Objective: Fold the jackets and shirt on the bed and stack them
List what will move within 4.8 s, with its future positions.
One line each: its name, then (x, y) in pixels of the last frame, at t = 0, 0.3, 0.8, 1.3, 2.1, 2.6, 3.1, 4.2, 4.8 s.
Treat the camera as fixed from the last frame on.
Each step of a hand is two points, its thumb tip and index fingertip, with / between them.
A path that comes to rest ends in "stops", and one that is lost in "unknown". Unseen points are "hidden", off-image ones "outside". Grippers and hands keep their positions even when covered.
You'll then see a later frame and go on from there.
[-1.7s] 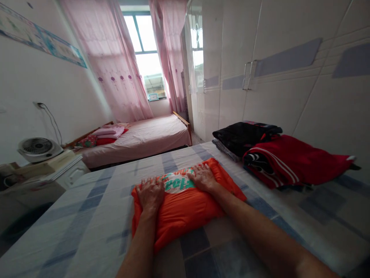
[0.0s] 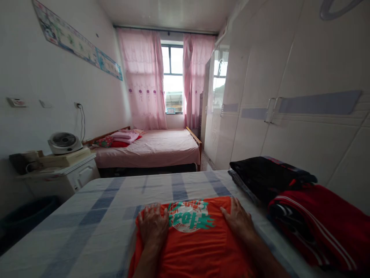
orange printed T-shirt: (194, 239) (200, 241) (191, 235) (192, 237) (203, 221) (245, 209) (287, 197) stops
left hand: (164, 211)/(159, 204) (164, 210)/(159, 204) (159, 219)/(161, 211) (161, 216)/(161, 209) (160, 218)/(165, 211) unknown
right hand: (224, 207)/(232, 198) (232, 211)/(227, 218) (236, 242)/(225, 226) (263, 247)/(226, 233) (236, 212)/(234, 200) unknown

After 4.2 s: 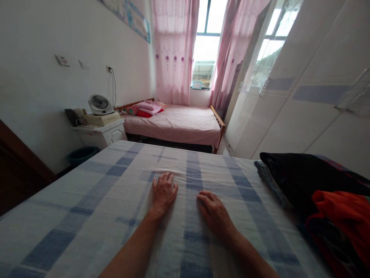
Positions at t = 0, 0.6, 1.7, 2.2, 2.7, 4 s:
orange printed T-shirt: (347, 215) (347, 215) (347, 215) (347, 215) (347, 215) (194, 224)
left hand: (174, 183)/(173, 175) (174, 183)/(173, 176) (174, 184)/(173, 176) (173, 183)/(172, 175) (170, 187)/(175, 181) (170, 187)/(169, 191)
right hand: (203, 207)/(196, 199) (203, 207)/(196, 199) (203, 206)/(196, 199) (200, 207)/(196, 199) (286, 207)/(276, 186) (230, 195)/(225, 199)

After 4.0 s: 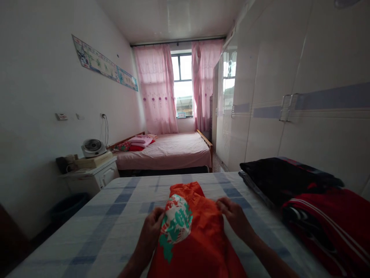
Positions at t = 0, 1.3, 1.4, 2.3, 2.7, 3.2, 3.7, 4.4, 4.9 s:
orange printed T-shirt: (191, 232) (118, 249) (111, 256) (85, 246) (82, 245) (104, 221) (119, 205) stops
red jacket with white stripes: (331, 225) (331, 225) (331, 225) (331, 225) (331, 225) (331, 225) (331, 225) (368, 239) (338, 232)
left hand: (169, 208)/(169, 213) (120, 219)/(120, 199) (119, 241)/(121, 228) (91, 221)/(90, 224) (123, 223)/(122, 201) unknown
right hand: (219, 204)/(217, 210) (227, 212)/(225, 211) (227, 213)/(225, 211) (228, 213)/(225, 211) (228, 213)/(225, 211) (229, 213)/(224, 212) (288, 189)/(282, 181) (363, 225)/outside (364, 206)/(364, 207)

